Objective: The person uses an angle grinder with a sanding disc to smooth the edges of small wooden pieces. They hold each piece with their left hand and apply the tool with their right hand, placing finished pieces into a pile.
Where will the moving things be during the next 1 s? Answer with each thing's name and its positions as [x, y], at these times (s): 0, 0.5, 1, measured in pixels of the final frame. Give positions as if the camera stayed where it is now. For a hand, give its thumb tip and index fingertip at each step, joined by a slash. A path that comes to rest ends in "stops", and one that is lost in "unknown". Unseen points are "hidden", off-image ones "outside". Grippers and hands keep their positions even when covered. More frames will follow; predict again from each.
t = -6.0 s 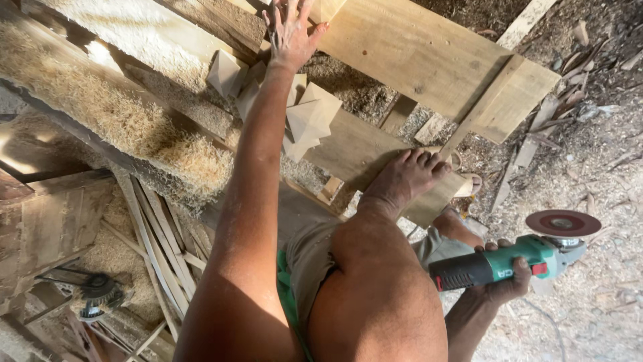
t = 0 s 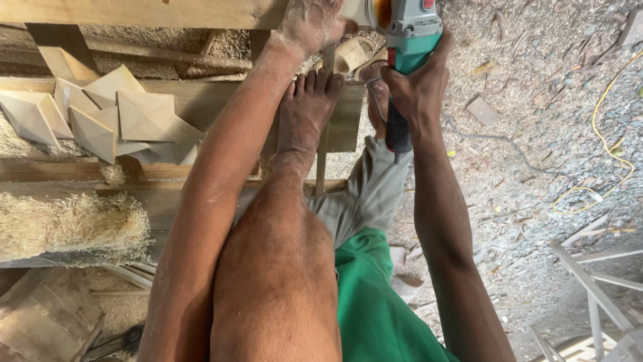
teal angle grinder with sanding disc: [409, 58] [412, 59] [444, 71]
right hand: [393, 69]/[437, 29] [394, 69]/[439, 33] [423, 74]/[466, 53]

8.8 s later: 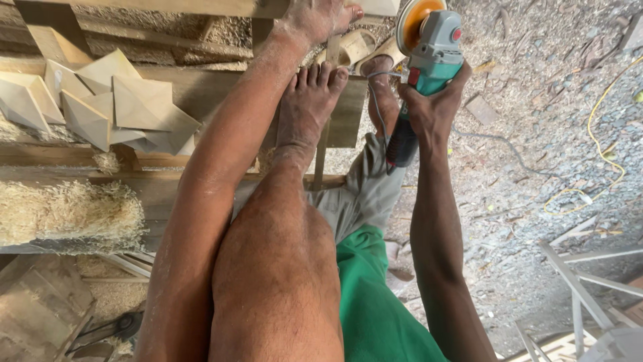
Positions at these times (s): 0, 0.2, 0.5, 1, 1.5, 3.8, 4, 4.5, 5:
teal angle grinder with sanding disc: [427, 78] [420, 63] [420, 63] [428, 78] [418, 63] [447, 40] [454, 47] [448, 82] [438, 88]
faceted square wooden piece: [378, 7] [373, 9] [364, 12] [376, 9] [366, 9] [376, 6] [375, 4] outside outside
right hand: [404, 85]/[451, 55] [399, 71]/[447, 34] [397, 71]/[444, 32] [401, 87]/[451, 55] [397, 69]/[446, 33] [425, 45]/[473, 10] [429, 56]/[479, 23] [426, 83]/[469, 67] [417, 93]/[458, 76]

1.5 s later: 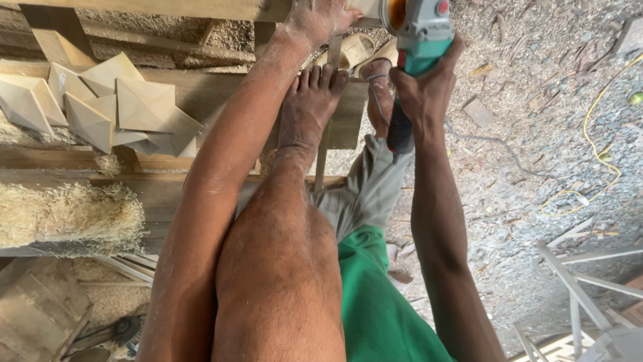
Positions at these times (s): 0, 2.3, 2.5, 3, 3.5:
teal angle grinder with sanding disc: [418, 60] [447, 37] [454, 44] [447, 79] [438, 85]
faceted square wooden piece: [366, 8] [376, 5] [375, 3] outside outside
right hand: [397, 67]/[445, 30] [425, 43]/[472, 7] [429, 53]/[478, 21] [426, 80]/[469, 64] [417, 90]/[458, 73]

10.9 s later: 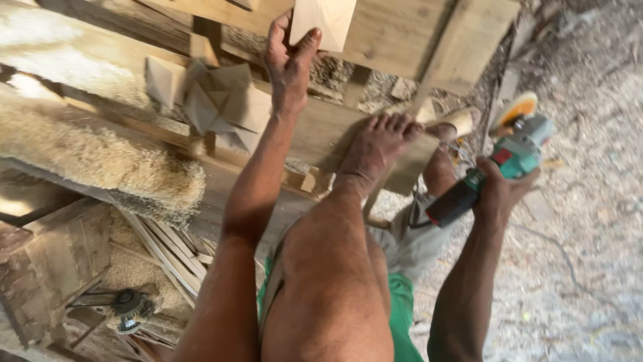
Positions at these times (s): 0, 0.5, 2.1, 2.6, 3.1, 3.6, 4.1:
teal angle grinder with sanding disc: [499, 166] [499, 162] [513, 156] [503, 133] [508, 142] [507, 146] [500, 132]
faceted square wooden piece: [323, 20] [255, 13] hidden hidden hidden hidden hidden
left hand: [315, 33]/[303, 10] [240, 25]/[235, 10] unknown
right hand: [484, 157]/[522, 151] [482, 159]/[524, 147] [488, 156]/[539, 146] [477, 135]/[532, 119] [485, 141]/[541, 127] [485, 149]/[535, 135] [480, 133]/[534, 116]

